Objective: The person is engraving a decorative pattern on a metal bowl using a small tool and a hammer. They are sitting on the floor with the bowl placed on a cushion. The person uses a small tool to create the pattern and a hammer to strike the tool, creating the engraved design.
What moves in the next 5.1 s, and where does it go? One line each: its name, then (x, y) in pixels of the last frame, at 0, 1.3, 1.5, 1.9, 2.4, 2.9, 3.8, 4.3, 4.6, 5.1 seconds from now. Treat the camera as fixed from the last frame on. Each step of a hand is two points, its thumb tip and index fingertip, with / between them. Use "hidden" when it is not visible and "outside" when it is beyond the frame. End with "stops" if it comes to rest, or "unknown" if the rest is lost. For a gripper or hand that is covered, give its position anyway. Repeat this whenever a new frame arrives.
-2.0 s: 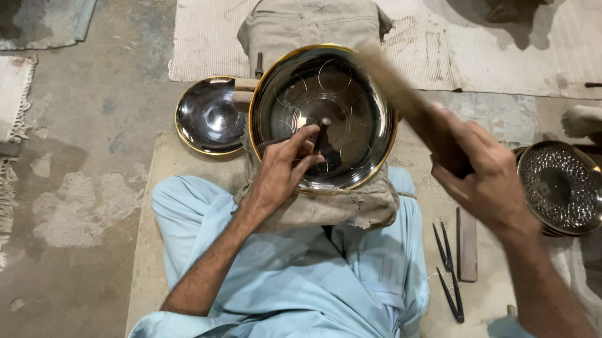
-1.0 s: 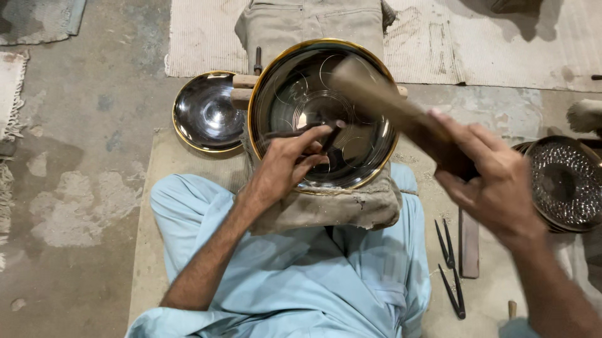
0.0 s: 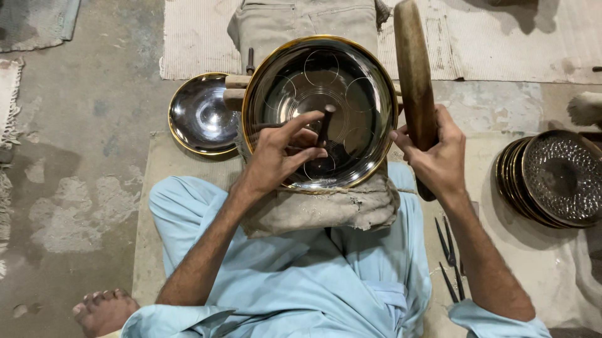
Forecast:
wooden mallet stick: (418, 99) (447, 171) (452, 176) (420, 161) (420, 134) (431, 117) (427, 102) (419, 91) (423, 84) (425, 90)
small metal chisel: (325, 128) (355, 153) (362, 156) (355, 144) (336, 136) (336, 137) (313, 128) (303, 131) stops
left hand: (321, 153)/(323, 115) (333, 164)/(360, 148) (334, 162)/(362, 148) (334, 159)/(357, 137) (328, 153)/(340, 120) (326, 154)/(334, 123) (315, 146)/(308, 117) (313, 145)/(299, 124) (313, 146)/(296, 135) (314, 146)/(299, 134)
right hand: (393, 132)/(409, 116) (427, 192)/(454, 160) (424, 197)/(449, 165) (423, 185)/(441, 154) (437, 165)/(442, 128) (439, 156)/(443, 113) (430, 120)/(393, 85) (403, 96)/(361, 66) (402, 87)/(357, 75) (409, 90)/(357, 77)

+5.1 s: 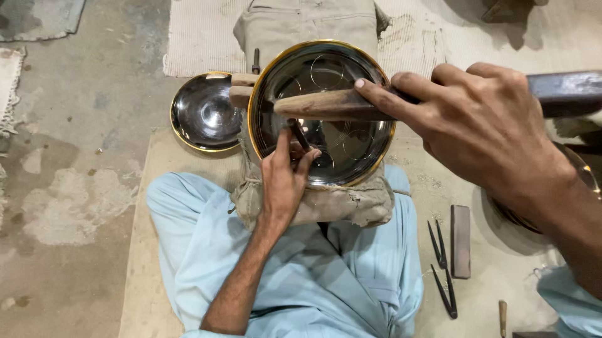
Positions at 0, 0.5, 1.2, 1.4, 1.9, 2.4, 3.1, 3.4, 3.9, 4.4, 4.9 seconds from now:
wooden mallet stick: (433, 101) (422, 105) (389, 80) (418, 86) (429, 95) (431, 105) (424, 129) (417, 133) (424, 146) (418, 164) (412, 157)
small metal chisel: (301, 137) (299, 139) (302, 139) (301, 138) (303, 134) (315, 135) (327, 139) (339, 142) (346, 151) (332, 144) (330, 148)
left hand: (315, 150)/(301, 137) (314, 149)/(301, 129) (316, 149)/(302, 137) (315, 149)/(302, 137) (320, 149)/(304, 139) (321, 151)/(310, 122) (322, 157)/(324, 125) (328, 163)/(337, 131) (332, 170)/(347, 138) (326, 164)/(338, 131) (322, 168)/(332, 133)
right hand: (416, 101)/(366, 84) (424, 116)/(387, 83) (398, 99)/(360, 58) (429, 99)/(378, 65) (422, 101)/(379, 76) (435, 117)/(396, 87) (435, 151)/(415, 113) (434, 162)/(427, 118) (433, 178)/(444, 137) (438, 188)/(429, 148) (430, 183)/(420, 143)

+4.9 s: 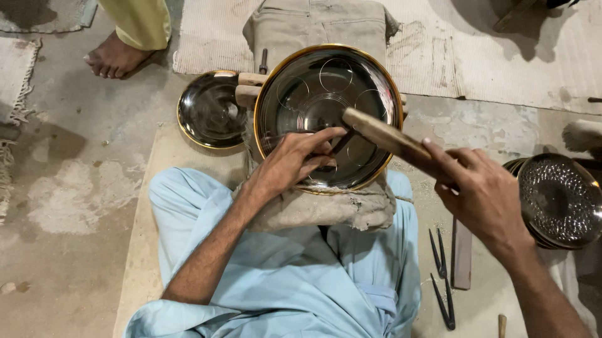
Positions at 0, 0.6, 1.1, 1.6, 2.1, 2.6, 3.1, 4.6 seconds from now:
wooden mallet stick: (421, 158) (428, 150) (431, 144) (434, 120) (443, 103) (442, 106) (449, 109) (432, 111)
small metal chisel: (340, 144) (350, 146) (345, 142) (327, 135) (310, 138) (306, 141) (312, 137) (321, 137)
left hand: (331, 163)/(344, 129) (332, 166)/(351, 130) (332, 164)/(345, 128) (326, 157)/(324, 123) (322, 155)/(306, 129) (324, 158)/(305, 133) (325, 154)/(309, 127) (329, 158)/(317, 126)
right hand: (437, 185)/(430, 144) (442, 176)/(446, 138) (442, 166)/(443, 128) (444, 140)/(423, 101) (432, 108)/(389, 87) (424, 109)/(383, 87) (444, 114)/(403, 93) (440, 132)/(415, 94)

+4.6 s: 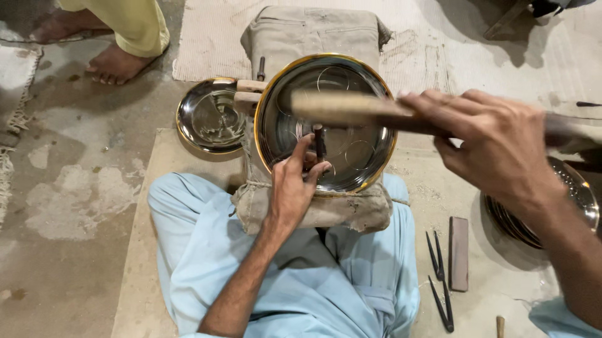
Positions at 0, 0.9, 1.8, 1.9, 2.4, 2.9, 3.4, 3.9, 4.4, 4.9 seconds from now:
wooden mallet stick: (428, 117) (437, 178) (417, 207) (436, 221) (412, 211) (412, 144) (450, 165) (450, 202) (429, 220) (405, 213)
small metal chisel: (320, 144) (354, 161) (360, 185) (362, 185) (362, 188) (344, 142) (373, 156) (380, 179) (378, 191) (366, 186)
large dark metal bowl with gold rim: (325, 123) (325, 123) (325, 123) (325, 123) (325, 123) (337, 129) stops
left hand: (328, 164)/(316, 133) (339, 178)/(356, 151) (339, 191)/(364, 171) (340, 193)/(366, 172) (334, 182)/(370, 178) (335, 165)/(346, 127) (355, 175)/(377, 144) (354, 185)/(385, 170) (352, 186)/(384, 182) (348, 179)/(381, 181)
right hand: (435, 137)/(411, 102) (431, 199)/(445, 170) (421, 219)/(430, 210) (421, 223)/(441, 209) (418, 221)/(425, 203) (389, 166)/(406, 147) (408, 184)/(427, 169) (413, 220)/(427, 217) (409, 223)/(415, 224) (405, 226)/(415, 219)

